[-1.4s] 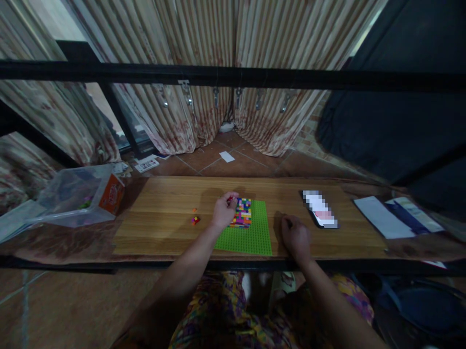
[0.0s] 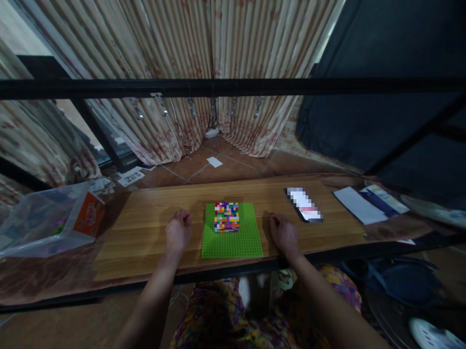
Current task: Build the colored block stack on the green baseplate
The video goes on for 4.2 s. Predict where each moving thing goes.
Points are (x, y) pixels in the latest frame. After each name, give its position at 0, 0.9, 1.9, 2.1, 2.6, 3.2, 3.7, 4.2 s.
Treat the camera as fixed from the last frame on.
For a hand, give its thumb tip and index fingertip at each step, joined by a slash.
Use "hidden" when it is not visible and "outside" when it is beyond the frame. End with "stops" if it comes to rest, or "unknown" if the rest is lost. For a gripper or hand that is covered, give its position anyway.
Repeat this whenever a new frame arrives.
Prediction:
small orange brick: hidden (196, 224) (199, 223) (205, 219) (217, 213) (221, 211) hidden hidden
left hand: (188, 217)/(191, 216) (202, 223)/(202, 223) (204, 223)/(203, 223) (208, 219)/(207, 217) (218, 216)/(220, 215) (221, 212)/(227, 210) (225, 211)/(230, 211) (228, 209)/(230, 210)

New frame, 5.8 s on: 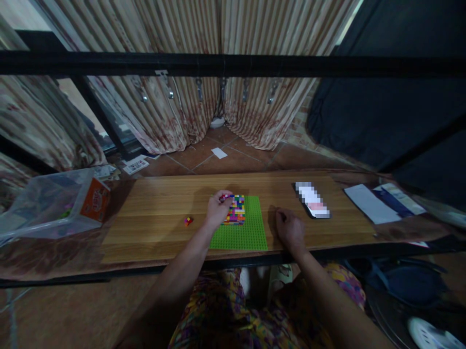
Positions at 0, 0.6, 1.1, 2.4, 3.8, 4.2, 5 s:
small red-orange brick: (187, 223) (187, 223) (187, 223) (184, 223) (211, 215) stops
left hand: (232, 200)/(233, 196) (232, 197)/(233, 196) (231, 196)/(232, 196) (187, 224)/(187, 218) (213, 215)/(213, 217) (213, 218)/(213, 217) (215, 217)/(218, 215)

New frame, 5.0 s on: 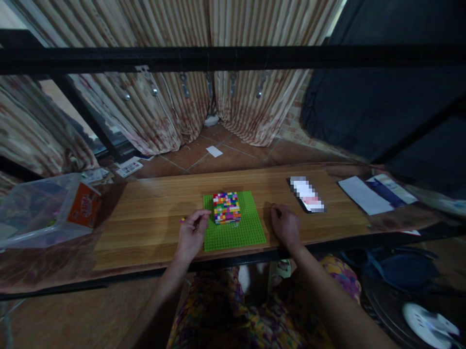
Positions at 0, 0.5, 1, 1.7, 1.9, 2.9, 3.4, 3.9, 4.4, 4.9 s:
small red-orange brick: (206, 215) (217, 207) (224, 205) hidden hidden hidden hidden hidden hidden hidden
left hand: (208, 216)/(212, 215) (220, 208)/(222, 204) (226, 207)/(230, 205) (222, 210)/(224, 209) (222, 210)/(224, 209) (223, 211)/(226, 209) (223, 211)/(228, 209) (223, 210)/(227, 210) (225, 202)/(228, 202) (227, 200)/(230, 200)

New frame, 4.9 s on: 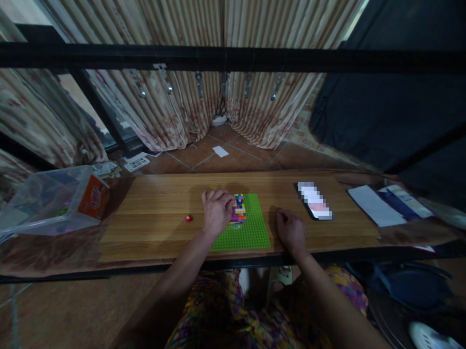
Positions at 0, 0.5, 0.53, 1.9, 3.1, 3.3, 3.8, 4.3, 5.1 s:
left hand: (233, 201)/(237, 201) (233, 204)/(238, 203) (233, 205)/(238, 203) (214, 214)/(214, 202) (234, 200)/(238, 196) stops

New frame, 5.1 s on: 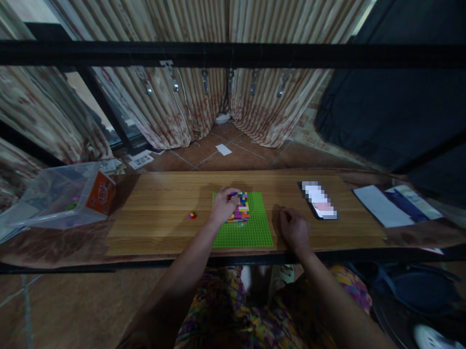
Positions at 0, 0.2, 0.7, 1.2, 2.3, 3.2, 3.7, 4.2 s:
left hand: (235, 198)/(242, 194) (235, 198)/(242, 194) (234, 197)/(242, 193) (245, 192)/(246, 197) (260, 176)/(252, 185) (257, 176)/(246, 184) (252, 168)/(245, 177) (247, 176)/(238, 184)

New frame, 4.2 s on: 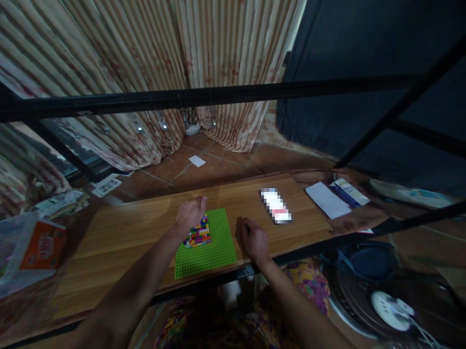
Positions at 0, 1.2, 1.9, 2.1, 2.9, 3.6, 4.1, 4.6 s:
small red brick: (155, 250) (155, 250) (155, 250) (155, 250) (152, 254) (155, 252) (191, 229) hidden
left hand: (205, 199)/(201, 205) (207, 200)/(202, 206) (204, 219)/(203, 221) (205, 221)/(204, 219) (152, 256)/(157, 251) (164, 245)/(168, 244) (193, 230)/(198, 226) (202, 225)/(206, 225)

